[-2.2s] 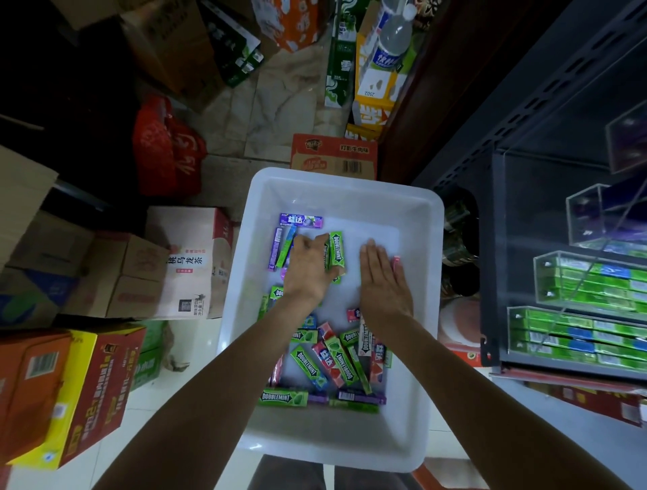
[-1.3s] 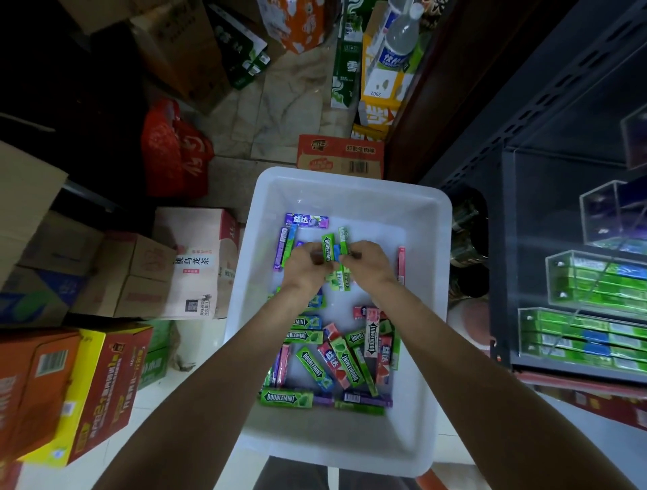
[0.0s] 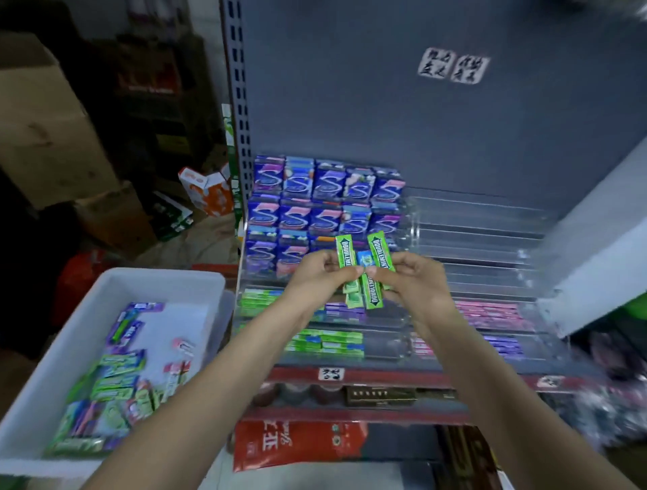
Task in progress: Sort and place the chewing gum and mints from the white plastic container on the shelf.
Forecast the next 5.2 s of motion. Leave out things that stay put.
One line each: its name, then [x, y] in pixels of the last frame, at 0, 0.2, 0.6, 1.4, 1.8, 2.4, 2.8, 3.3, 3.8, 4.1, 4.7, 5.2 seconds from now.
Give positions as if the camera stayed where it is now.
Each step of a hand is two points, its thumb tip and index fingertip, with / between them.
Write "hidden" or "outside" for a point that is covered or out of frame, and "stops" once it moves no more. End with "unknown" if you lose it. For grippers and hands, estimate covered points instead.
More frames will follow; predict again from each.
green Doublemint gum pack: [381, 253] [416, 249] [446, 245] [514, 265] [532, 291] [486, 271] [445, 259] [431, 282] [429, 282] [432, 280] [430, 286] [430, 286]
green and blue Doublemint gum pack: [370, 281] [408, 276] [433, 269] [485, 270] [511, 289] [468, 264] [428, 258] [427, 265] [429, 263] [431, 263] [462, 253] [432, 278]
green Doublemint gum pack: [353, 295] [391, 282] [416, 272] [475, 278] [500, 296] [457, 274] [416, 267] [415, 273] [417, 272] [419, 271] [427, 264] [427, 269]
green Doublemint gum pack: [346, 256] [387, 244] [416, 235] [460, 249] [486, 266] [442, 246] [403, 237] [402, 242] [404, 241] [405, 241] [412, 239] [413, 243]
left hand: [363, 264]/[352, 265] [403, 255]/[387, 250] [431, 250]/[424, 246] [476, 255]/[469, 255] [502, 273]/[496, 271] [459, 251]/[450, 251] [417, 243]/[412, 242] [415, 249]/[412, 247] [419, 249]/[415, 248] [420, 247]/[414, 246] [427, 242]/[422, 240] [426, 247]/[420, 243]
right hand: [365, 268]/[373, 264] [404, 263]/[416, 260] [437, 259]/[439, 251] [521, 277]/[518, 268] [543, 301]/[535, 279] [496, 271]/[500, 258] [451, 257]/[450, 242] [429, 281]/[422, 279] [430, 285]/[419, 271] [432, 282]/[422, 267] [459, 254]/[468, 243] [439, 272]/[428, 269]

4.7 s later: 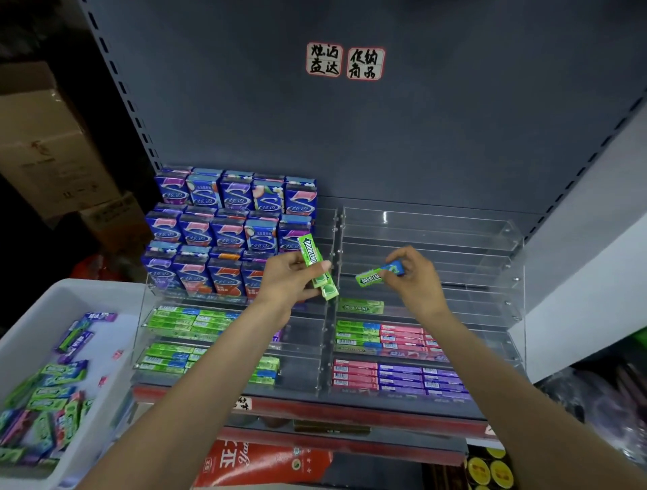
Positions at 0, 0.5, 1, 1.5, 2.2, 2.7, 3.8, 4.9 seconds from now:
green and blue Doublemint gum pack: [379, 274] [359, 300] stops
green Doublemint gum pack: [328, 287] [326, 293] [328, 292] [340, 283] [372, 264] [364, 286] [364, 295] [364, 295]
green Doublemint gum pack: [311, 258] [312, 262] [313, 260] [325, 254] [342, 256] [329, 269] [341, 266] [393, 288]
left hand: [329, 262]/[324, 259] [326, 268]/[321, 263] [329, 266]/[323, 261] [340, 259]/[339, 254] [356, 260]/[348, 247] [334, 270]/[332, 256] [350, 265]/[335, 247] [338, 312]/[362, 284]
right hand: [379, 274]/[384, 263] [366, 294]/[358, 289] [353, 309]/[354, 289] [341, 283]/[338, 265] [377, 277]/[376, 235] [383, 285]/[370, 274] [369, 278]/[362, 276] [413, 287]/[403, 281]

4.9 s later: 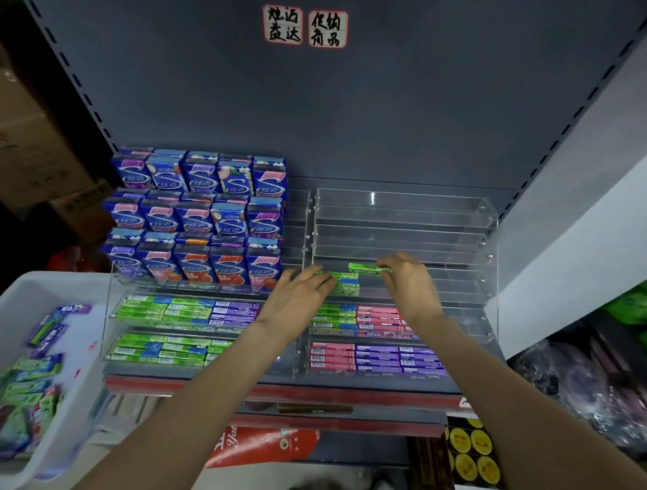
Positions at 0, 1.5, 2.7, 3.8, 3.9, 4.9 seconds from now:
green Doublemint gum pack: [369, 269] hidden hidden hidden hidden [344, 271]
green and blue Doublemint gum pack: hidden hidden [37, 367] [4, 305] outside [358, 269]
green and blue Doublemint gum pack: hidden hidden [30, 359] outside outside [301, 250]
left hand: [313, 295]/[337, 266] [281, 282]/[285, 261] [16, 388]/[24, 349] outside outside [295, 261]/[302, 244]
right hand: [388, 267]/[378, 262] [310, 281]/[305, 271] [37, 386]/[48, 352] [35, 315]/[15, 303] [32, 301]/[8, 292] [367, 271]/[372, 264]

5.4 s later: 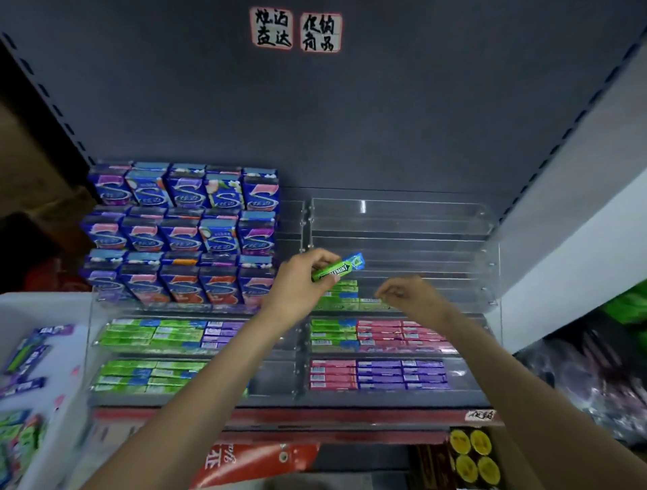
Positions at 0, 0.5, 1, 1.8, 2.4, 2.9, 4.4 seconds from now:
green and blue Doublemint gum pack: [339, 268] [346, 272] [382, 273] [388, 286] [378, 297] [380, 298] hidden
left hand: [338, 276]/[341, 258] [348, 282]/[347, 266] [379, 283]/[379, 267] [343, 308]/[352, 280] [345, 306]/[354, 278] [345, 303]/[353, 278] outside
right hand: [380, 297]/[373, 298] [371, 297]/[365, 293] [394, 280]/[387, 260] [402, 290]/[397, 275] [387, 295]/[379, 290] [380, 307]/[374, 288] outside

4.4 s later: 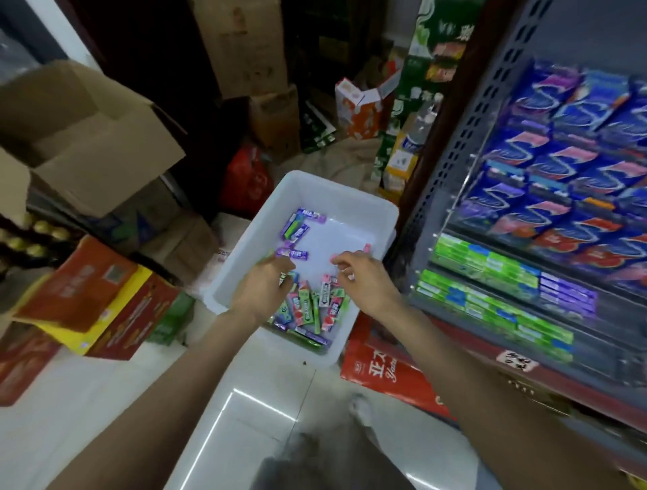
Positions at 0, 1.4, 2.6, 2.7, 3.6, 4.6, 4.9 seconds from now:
green Doublemint gum pack: hidden [313, 274] outside outside outside outside outside
green Doublemint gum pack: hidden [286, 264] outside outside outside outside outside
left hand: [289, 276]/[291, 267] [281, 270]/[291, 258] outside outside outside outside outside
right hand: [340, 274]/[332, 262] [313, 277]/[318, 276] outside outside outside outside outside

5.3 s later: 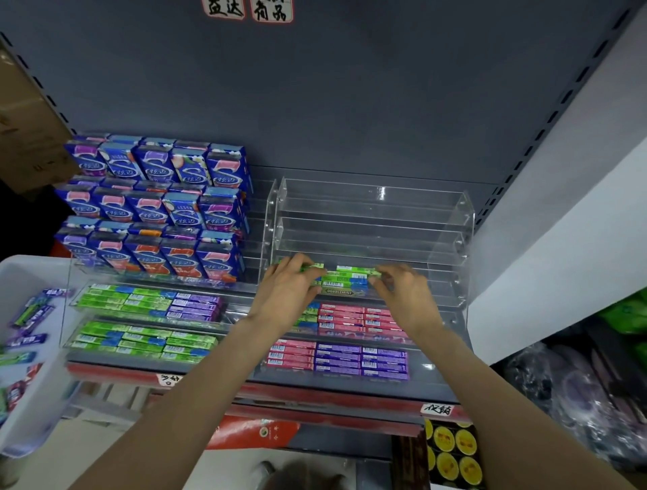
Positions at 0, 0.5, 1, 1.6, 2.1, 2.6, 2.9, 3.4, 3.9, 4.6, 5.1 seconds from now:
green Doublemint gum pack: [358, 271] [337, 270] [330, 272] stops
purple Extra gum pack: [55, 292] [55, 292] [55, 292] [55, 292] [55, 292] [82, 300] [83, 304] [77, 307] [59, 316] outside [63, 273]
purple Extra gum pack: [36, 306] [36, 306] [36, 306] [36, 306] [36, 306] [65, 293] [73, 301] [64, 325] [51, 334] outside [48, 270]
purple Extra gum pack: [34, 319] [34, 319] [34, 319] [34, 319] [34, 319] [34, 319] [34, 319] [45, 320] [55, 321] outside [8, 293]
purple Extra gum pack: [25, 340] [25, 340] [25, 340] [25, 340] [25, 340] [25, 340] [25, 340] [33, 337] [41, 333] outside outside
green and blue Doublemint gum pack: [27, 313] [27, 313] [27, 313] [27, 313] [27, 313] [53, 303] [65, 316] [51, 315] stops
left hand: [320, 282]/[327, 261] [316, 282]/[319, 262] [28, 338]/[35, 323] outside [31, 336]/[32, 305] [36, 316]/[46, 296] [41, 306]/[54, 301] [32, 334]/[47, 321] [39, 337]/[49, 317] outside [28, 307]/[32, 300]
right hand: [371, 277]/[376, 268] [344, 283]/[349, 263] [85, 322]/[88, 308] [10, 325]/[26, 303] [53, 316]/[58, 288] [81, 303]/[88, 291] [76, 308]/[89, 304] [53, 316]/[63, 315] [44, 327]/[36, 323] outside [22, 282]/[40, 286]

